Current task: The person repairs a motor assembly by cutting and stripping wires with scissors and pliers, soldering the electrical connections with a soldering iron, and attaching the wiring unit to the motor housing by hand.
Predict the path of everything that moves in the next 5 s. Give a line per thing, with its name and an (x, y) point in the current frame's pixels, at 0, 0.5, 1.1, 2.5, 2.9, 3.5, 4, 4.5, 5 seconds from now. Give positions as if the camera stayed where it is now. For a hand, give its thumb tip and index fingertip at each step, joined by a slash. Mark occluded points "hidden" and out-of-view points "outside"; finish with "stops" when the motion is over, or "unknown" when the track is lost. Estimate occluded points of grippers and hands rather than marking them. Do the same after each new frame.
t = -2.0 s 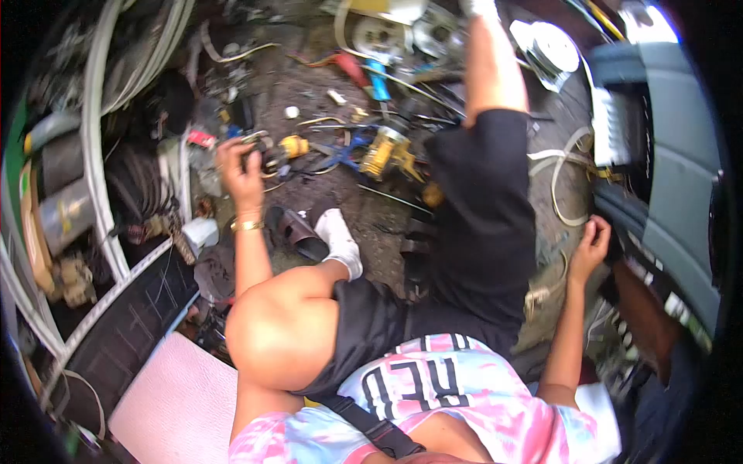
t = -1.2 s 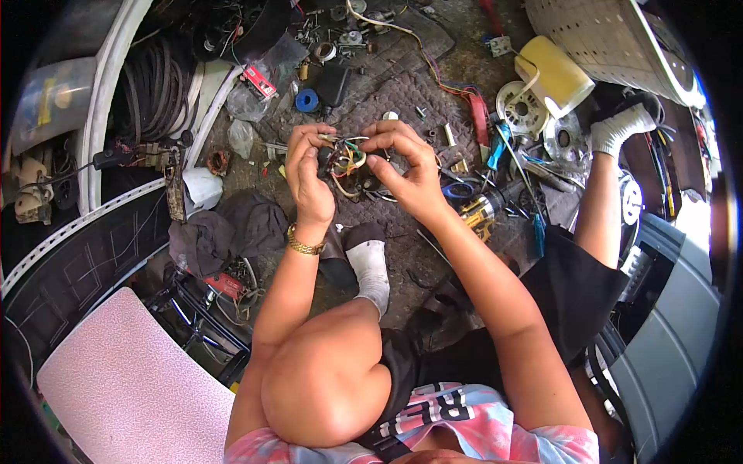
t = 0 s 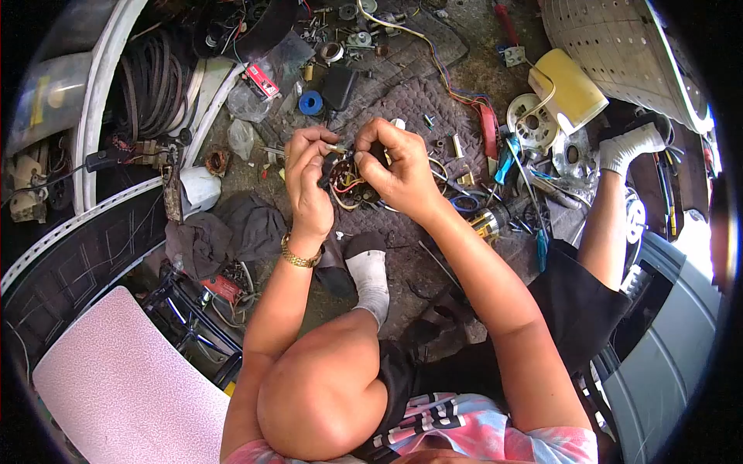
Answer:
motor assembly with wires and black switch: (342, 174) (347, 169) (343, 164) (344, 161) (346, 168) (352, 173) (368, 175) (366, 172) (364, 169)
left hand: (316, 160)/(334, 157) (361, 173)/(349, 156) (361, 175)/(345, 150) (363, 164)/(337, 152) (357, 173)/(342, 160) (370, 184)/(355, 166) (384, 181)/(358, 170) (377, 185)/(361, 166) (380, 177)/(361, 158)
right hand: (358, 158)/(367, 152) (377, 143)/(362, 128) (370, 137)/(367, 128) (377, 158)/(383, 146) (367, 160)/(372, 152) (375, 162)/(383, 151) (392, 171)/(395, 166) (391, 172)/(385, 173) (398, 153)/(404, 141)

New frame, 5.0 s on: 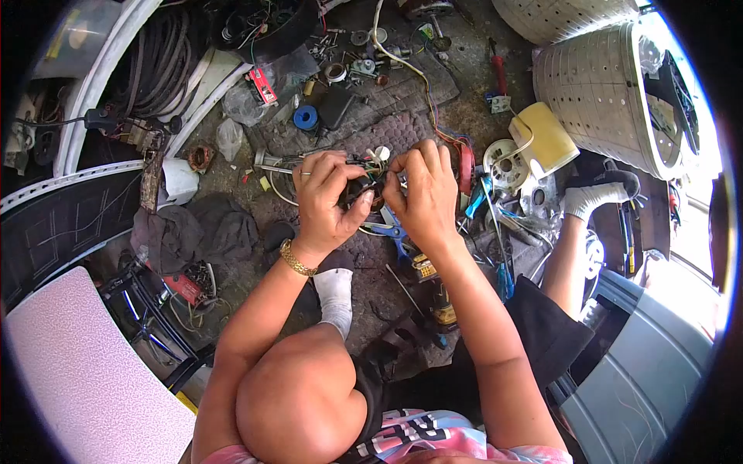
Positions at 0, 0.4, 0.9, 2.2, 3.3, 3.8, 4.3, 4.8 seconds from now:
motor assembly with wires and black switch: (361, 186) (364, 179) (359, 189) (362, 176) (340, 185) (361, 204) (357, 198) (356, 193)
left hand: (376, 194)/(360, 175) (374, 191)/(358, 172) (369, 196)/(357, 177) (363, 179)/(360, 163) (339, 138)/(347, 139) (376, 169)/(377, 167) (356, 175)/(351, 163) (354, 180)/(350, 167)
right hand: (393, 176)/(401, 166) (390, 166)/(399, 158) (393, 193)/(382, 181) (470, 198)/(473, 195) (303, 230)/(338, 189) (326, 234)/(345, 216) (475, 351)/(482, 329) (524, 138)/(525, 131)

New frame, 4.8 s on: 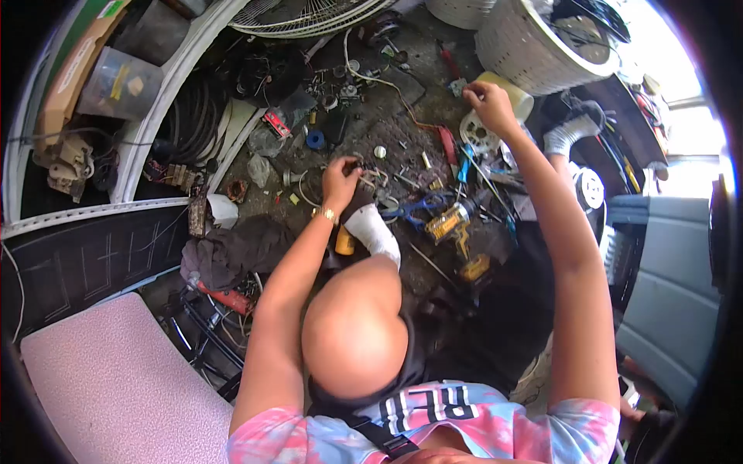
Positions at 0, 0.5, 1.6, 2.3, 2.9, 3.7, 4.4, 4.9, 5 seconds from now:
motor assembly with wires and black switch: (363, 180) (365, 182) (377, 180) stops
red-handled soldering iron: (448, 58) (436, 54) (412, 168) (411, 166) (409, 163) (402, 159) (433, 155) (446, 180) (434, 172)
left hand: (359, 170)/(354, 162) (356, 184)/(352, 176) (369, 173)/(364, 164) (370, 173)/(365, 165) (371, 173)/(365, 163) (363, 174)/(361, 164) (359, 182)/(360, 175) stops
right hand: (463, 95)/(465, 91) (446, 60)/(448, 54) (429, 175)/(423, 169) (430, 176)/(420, 168) (431, 174)/(417, 163) (423, 163)/(410, 159) (453, 167)/(443, 157) (467, 194)/(455, 183) (455, 185)/(443, 174)

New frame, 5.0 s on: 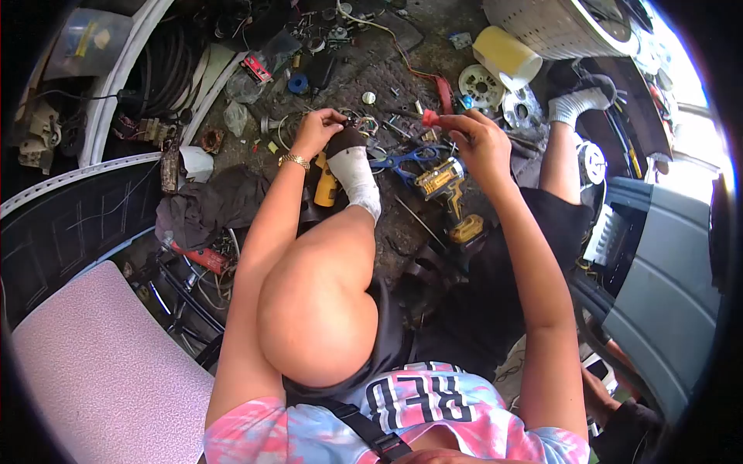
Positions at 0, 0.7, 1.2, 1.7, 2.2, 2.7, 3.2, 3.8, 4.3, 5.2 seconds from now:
red-handled soldering iron: (431, 118) (396, 104) (384, 106) (372, 105) (361, 104) (360, 103) (356, 100) (353, 102) (349, 103) (336, 104)
right hand: (455, 135)/(442, 121) (426, 119)/(413, 107) (414, 118)/(400, 110) (403, 112)/(390, 107) (399, 108)/(378, 105) (400, 108)/(377, 104) (395, 102)/(373, 101) (391, 105)/(373, 102) (386, 104)/(367, 104) (372, 97)/(352, 103)

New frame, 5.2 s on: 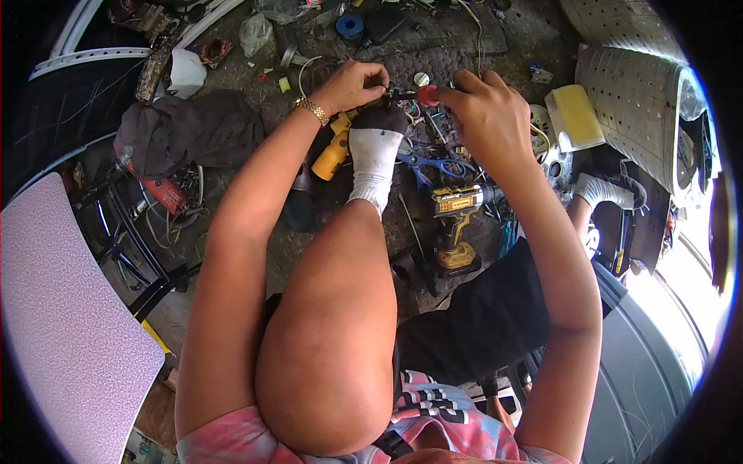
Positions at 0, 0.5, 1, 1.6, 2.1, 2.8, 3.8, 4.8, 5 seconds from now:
red-handled soldering iron: (428, 95) (425, 97) (429, 95) (534, 62) (563, 64) stops
left hand: (383, 91)/(382, 86) (381, 90)/(380, 85) (382, 87)/(384, 84) (386, 84)/(389, 79) (384, 86)/(381, 85) (389, 92)/(389, 88) (400, 86)/(403, 82) stops
right hand: (463, 105)/(435, 98) (468, 113)/(441, 98) (469, 102)/(451, 90) (512, 74)/(528, 73) (416, 76)/(421, 65) (405, 79)/(404, 75) (442, 69)/(440, 56) (442, 179)/(438, 166) (441, 179)/(437, 169)

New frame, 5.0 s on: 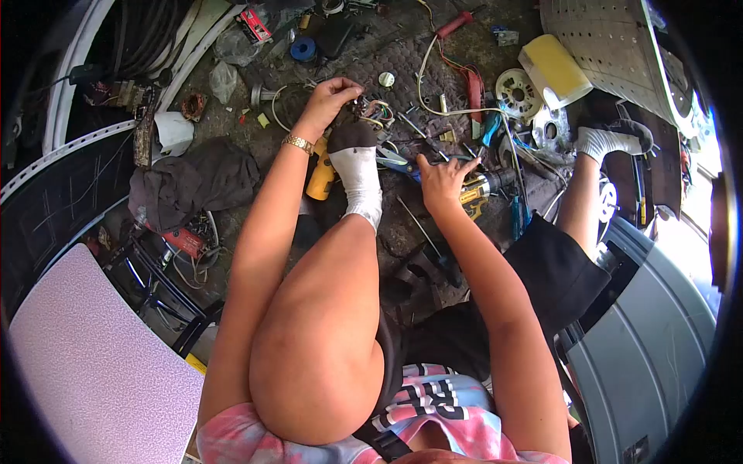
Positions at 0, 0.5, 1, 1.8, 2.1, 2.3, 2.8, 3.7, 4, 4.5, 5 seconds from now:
blue-handled scissors: (409, 168) (429, 154) (399, 120) (402, 109) (395, 114) (393, 114) (393, 121) (412, 128) (425, 162) (406, 167) (406, 167)
right hand: (431, 171)/(426, 162) (435, 180)/(438, 154) (402, 156)/(419, 124) (409, 141)/(422, 117) (409, 146)/(414, 117) (410, 148)/(412, 118) (405, 154)/(411, 127) (408, 140)/(405, 141) (433, 190)/(438, 180) (416, 174)/(426, 157) (374, 97)/(370, 85)

